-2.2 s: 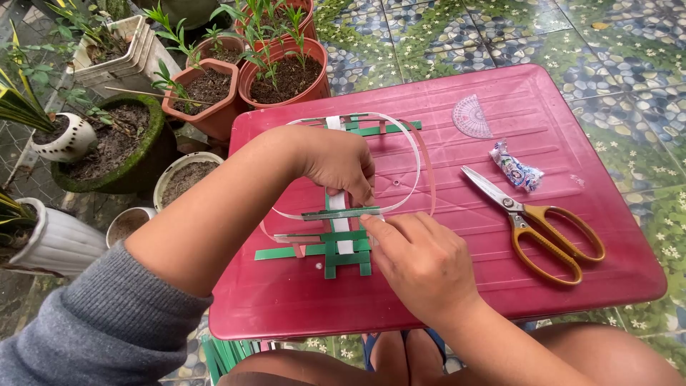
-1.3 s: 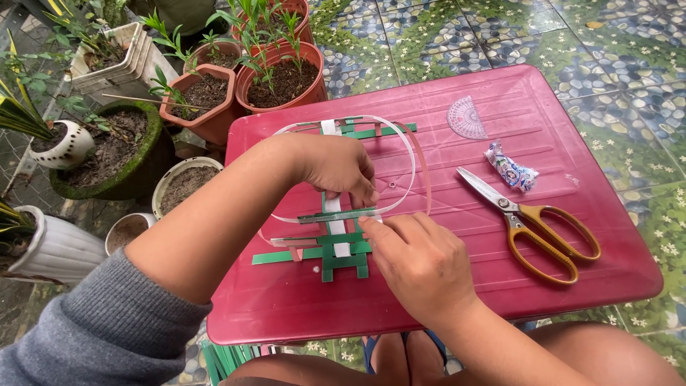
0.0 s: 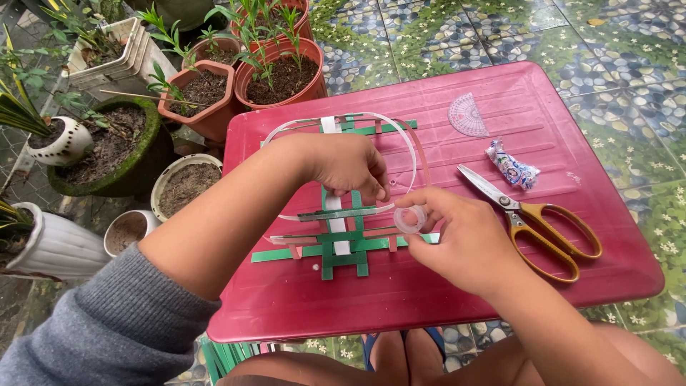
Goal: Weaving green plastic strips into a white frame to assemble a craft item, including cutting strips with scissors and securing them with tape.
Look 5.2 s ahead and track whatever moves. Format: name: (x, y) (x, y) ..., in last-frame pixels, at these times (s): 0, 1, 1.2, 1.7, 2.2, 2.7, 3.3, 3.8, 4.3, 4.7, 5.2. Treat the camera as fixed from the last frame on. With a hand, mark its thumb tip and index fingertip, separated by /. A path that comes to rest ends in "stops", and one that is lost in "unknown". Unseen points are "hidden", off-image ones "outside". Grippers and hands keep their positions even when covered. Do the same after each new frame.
small roll of clear tape: (409, 219) (415, 212) (414, 213) (408, 216) (371, 242) (367, 240) (366, 239) (364, 242) stops
left hand: (375, 196)/(382, 199) (391, 194)/(396, 197) (394, 197)/(395, 198) (393, 197)/(388, 198) (368, 199)/(365, 202) (359, 197)/(360, 202) (358, 198)/(360, 200) (350, 185)/(352, 188) (355, 216)/(359, 214) (361, 218)/(359, 217) (358, 196)/(361, 202)
right hand: (411, 239)/(400, 206) (423, 238)/(413, 201) (423, 237)/(413, 202) (414, 237)/(408, 204) (380, 256)/(372, 238) (373, 254)/(367, 237) (371, 250)/(364, 237) (367, 251)/(362, 240) stops

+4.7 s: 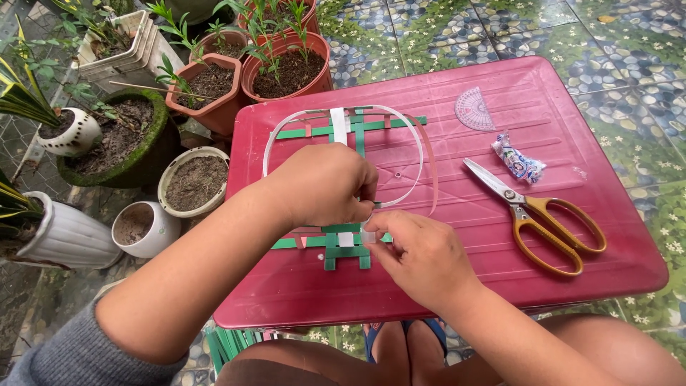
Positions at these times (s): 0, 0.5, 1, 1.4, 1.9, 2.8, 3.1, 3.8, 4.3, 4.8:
small roll of clear tape: (369, 234) (371, 232) (372, 231) (371, 232) (371, 232) (374, 227) (373, 224) (373, 215) (370, 196) (368, 188)
left hand: (368, 206)/(366, 206) (365, 185)/(368, 191) (369, 193)/(375, 197) (367, 206)/(370, 205) (368, 202)/(366, 205) (372, 246)/(375, 212) (371, 239)/(373, 210) (374, 232)/(369, 201) (368, 212)/(362, 184) (365, 200)/(362, 176)
right hand: (373, 243)/(368, 229) (374, 243)/(369, 228) (375, 242)/(370, 228) (373, 244)/(370, 230) (377, 246)/(372, 231) (406, 217)/(396, 200) (390, 214)/(388, 202) (388, 208)/(387, 211) (385, 211)/(386, 213) (384, 213)/(385, 215)

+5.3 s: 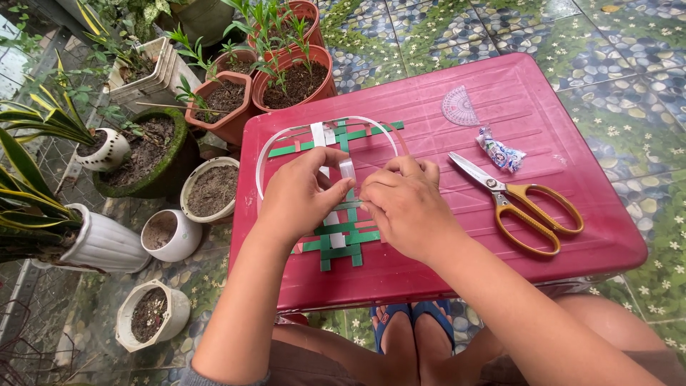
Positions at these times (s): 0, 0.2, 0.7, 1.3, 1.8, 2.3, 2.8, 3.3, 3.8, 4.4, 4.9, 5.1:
small roll of clear tape: (347, 172) (349, 166) (349, 158) (346, 143) (345, 139) (351, 142) (344, 136) stops
yellow-handled scissors: (514, 202) (514, 202) (514, 202) (514, 202) (514, 202) (514, 202) (514, 202) (511, 199) (524, 206) (473, 161) (432, 135) (428, 134)
left hand: (347, 185)/(344, 160) (350, 181)/(348, 153) (352, 172)/(348, 155) (353, 152)/(349, 130) (352, 151)/(347, 134) (353, 152)/(346, 127) (346, 156)/(338, 119) (333, 145)/(333, 119) (331, 144)/(332, 119) (327, 139)/(333, 117) stops
right hand: (366, 204)/(368, 206) (367, 204)/(369, 206) (367, 205)/(369, 206) (366, 204)/(368, 206) (364, 203)/(368, 205) (361, 200)/(361, 201) (498, 165)/(501, 169) (504, 225)/(534, 201) (540, 229)/(550, 224) (471, 180)/(481, 181) (428, 148)/(445, 156) (428, 146)/(449, 154)

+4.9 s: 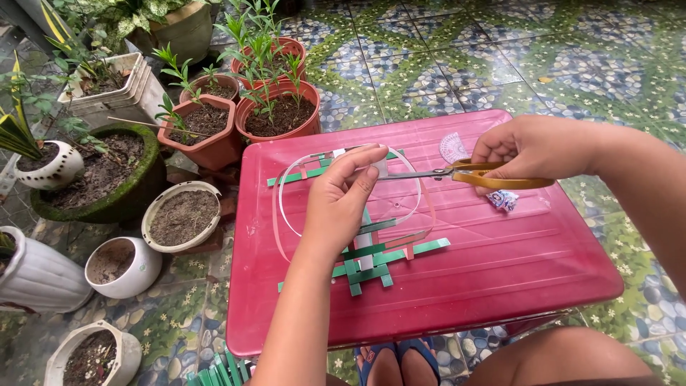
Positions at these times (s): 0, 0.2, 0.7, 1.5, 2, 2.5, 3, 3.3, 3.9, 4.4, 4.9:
small roll of clear tape: (379, 167) (380, 167) (378, 168) (378, 168) (399, 203) (390, 226) stops
yellow-handled scissors: (466, 173) (463, 172) (459, 170) (460, 174) (512, 204) (532, 236) (522, 236) stops
left hand: (375, 171)/(384, 152) (376, 170)/(386, 152) (380, 183)/(385, 150) (380, 189)/(383, 151) (378, 187)/(379, 153) (380, 188)/(378, 152) (378, 183)/(373, 149) (368, 181)/(366, 146) (377, 188)/(366, 161) (384, 188)/(375, 172) (387, 187)/(381, 175)
right hand: (468, 184)/(480, 193) (467, 183)/(485, 191) (461, 181)/(485, 188) (462, 185)/(490, 191) (509, 227)/(519, 230) (533, 256)/(557, 238) (476, 233)/(471, 217) (423, 215)/(420, 212) (411, 214)/(407, 207) (401, 218)/(395, 201) (395, 218)/(391, 201)

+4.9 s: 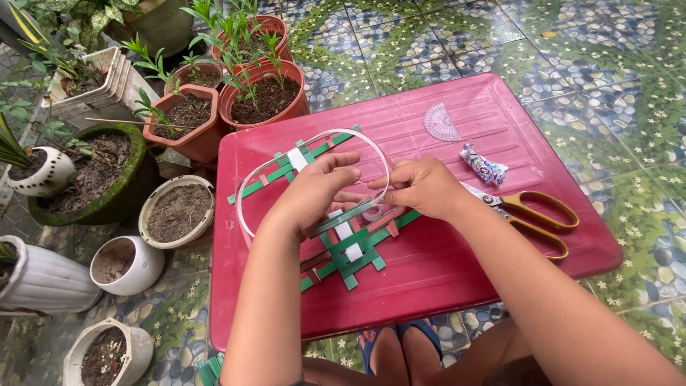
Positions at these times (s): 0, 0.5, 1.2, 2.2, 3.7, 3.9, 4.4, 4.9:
left hand: (358, 172)/(356, 158) (361, 173)/(359, 159) (362, 171)/(356, 161) (360, 171)/(356, 162) (360, 222)/(355, 213) (358, 216)/(359, 211) (356, 212)/(361, 217) (355, 210)/(361, 216)
right hand: (376, 203)/(370, 185) (374, 206)/(370, 186) (376, 209)/(371, 196) (378, 209)/(379, 205) (403, 199)/(395, 195) (407, 204)/(396, 202) (394, 221)/(380, 217) (380, 226)/(370, 223)

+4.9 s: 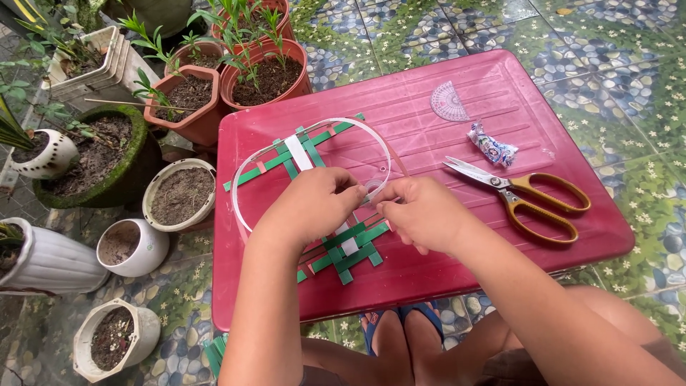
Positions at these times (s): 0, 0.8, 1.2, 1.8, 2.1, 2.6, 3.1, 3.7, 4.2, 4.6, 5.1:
woven green and white plastic strip frame: (322, 199) (318, 199) (318, 199) (314, 198) (311, 197) (310, 197) (310, 197) (313, 199) (308, 212) stops
short piece of clear tape: hidden hidden hidden (371, 223) (370, 225) (358, 212) (362, 211) (357, 198) hidden hidden hidden
left hand: (356, 190)/(362, 198) (338, 219)/(343, 187) (344, 219)/(350, 191) (338, 212)/(347, 193) (337, 212)/(345, 197) (333, 207)/(342, 197) (336, 207)/(347, 203) (348, 214)/(353, 211) (361, 195)/(365, 202) (350, 187)/(354, 195) (349, 187)/(355, 200)
right hand: (382, 208)/(372, 205) (383, 208)/(375, 211) (383, 221)/(381, 227) (382, 228)/(377, 236) (378, 231)/(373, 237) (376, 223)/(369, 226) (372, 210)/(365, 213) (366, 195)/(361, 201) (375, 188)/(360, 187) (381, 195)/(370, 184) (366, 197)/(378, 165)

